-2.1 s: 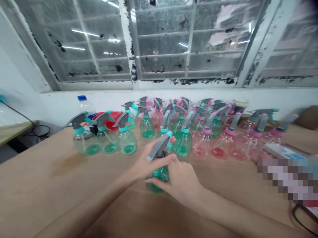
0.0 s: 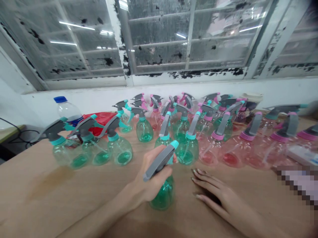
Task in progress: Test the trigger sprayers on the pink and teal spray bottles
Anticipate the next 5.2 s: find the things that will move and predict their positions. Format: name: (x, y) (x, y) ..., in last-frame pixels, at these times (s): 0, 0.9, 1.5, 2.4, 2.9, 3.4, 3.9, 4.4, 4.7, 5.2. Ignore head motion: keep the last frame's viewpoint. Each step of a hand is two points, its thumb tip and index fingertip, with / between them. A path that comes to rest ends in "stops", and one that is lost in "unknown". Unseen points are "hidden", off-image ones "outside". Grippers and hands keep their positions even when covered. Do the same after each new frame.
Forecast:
teal spray bottle with grey trigger head: (161, 180) (161, 179) (162, 176) (163, 176) (164, 175) (165, 172) (165, 173) (163, 172) stops
left hand: (169, 168)/(176, 163) (168, 169)/(179, 158) (168, 165)/(174, 159) (171, 164)/(178, 156) (169, 165)/(176, 160) (170, 163)/(180, 148) (170, 164)/(177, 157) (172, 160)/(179, 152) (169, 163)/(180, 148) (172, 161)/(180, 150)

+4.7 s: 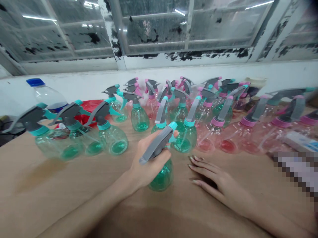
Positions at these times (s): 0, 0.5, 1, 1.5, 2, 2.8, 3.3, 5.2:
teal spray bottle with grey trigger head: (160, 161) (160, 159) (159, 161) (161, 163) (159, 166) (134, 140) (133, 133) (137, 130)
teal spray bottle with grey trigger head: (161, 126) (161, 126) (161, 126) (161, 126) (161, 126) (161, 126) (156, 131) (171, 163)
left hand: (165, 152)/(177, 136) (167, 150)/(177, 138) (168, 148)/(176, 141) (176, 149)/(174, 130) (167, 162)/(160, 141) (140, 139)/(138, 131) (139, 130)/(139, 123) (173, 149)/(181, 133)
right hand: (197, 182)/(188, 167) (197, 183)/(188, 167) (196, 183)/(188, 167) (195, 182)/(187, 167) (195, 182)/(188, 167) (166, 144)/(173, 123) (155, 132)/(162, 120) (210, 173)/(204, 169)

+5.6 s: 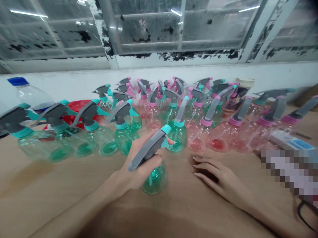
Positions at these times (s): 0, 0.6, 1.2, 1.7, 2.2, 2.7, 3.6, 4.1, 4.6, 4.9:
left hand: (159, 158)/(170, 148) (158, 158)/(169, 145) (158, 160)/(170, 142) (158, 157)/(164, 150) (157, 157)/(169, 138) (159, 157)/(169, 138) (158, 158)/(167, 140) (159, 159)/(168, 141) (157, 155)/(160, 151) (155, 156)/(166, 141)
right hand: (200, 174)/(194, 170) (201, 175)/(192, 165) stops

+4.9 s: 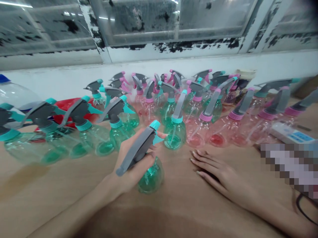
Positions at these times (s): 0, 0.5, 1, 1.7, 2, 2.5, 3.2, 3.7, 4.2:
teal spray bottle with grey trigger head: (148, 161) (147, 162) (147, 161) (148, 160) (149, 162) (147, 162) (150, 132) (148, 128) (148, 126)
left hand: (152, 156)/(163, 139) (152, 156)/(164, 138) (153, 155)/(160, 149) (156, 150)/(163, 135) (160, 151)/(162, 135) (161, 155)/(153, 130) (115, 135)/(121, 137) (141, 146)/(144, 147) (137, 138)/(140, 140)
right hand: (201, 173)/(191, 160) (201, 173)/(191, 160) (201, 172)/(190, 160) (201, 173)/(190, 160) (190, 182)/(182, 166) (140, 187)/(151, 159) (145, 147)/(156, 129) (149, 141)/(153, 126) (181, 134)/(186, 124)

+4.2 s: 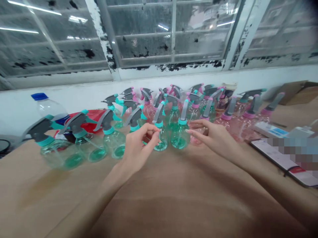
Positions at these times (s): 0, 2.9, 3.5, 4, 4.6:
teal spray bottle with grey trigger head: (181, 128) (174, 162) stops
left hand: (157, 134)/(159, 136) (183, 154)/(191, 141) (184, 152)/(191, 144) (184, 149)/(190, 138) (187, 145)/(191, 136)
right hand: (188, 131)/(190, 124) (201, 177)/(191, 157) (201, 176)/(191, 158) unknown

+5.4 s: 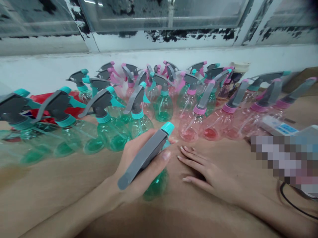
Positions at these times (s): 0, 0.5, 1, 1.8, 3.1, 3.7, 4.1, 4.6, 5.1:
teal spray bottle with grey trigger head: (152, 165) (152, 165) (152, 165) (151, 166) (151, 166) (151, 171) (151, 179) (167, 145) (168, 124)
right hand: (186, 179)/(178, 156) (186, 180)/(178, 156) (186, 179)/(178, 157) (186, 179)/(178, 157) (186, 179)/(178, 157) (182, 190)/(177, 166) (142, 215)/(153, 158) (158, 166)/(174, 143) (161, 135)/(174, 120)

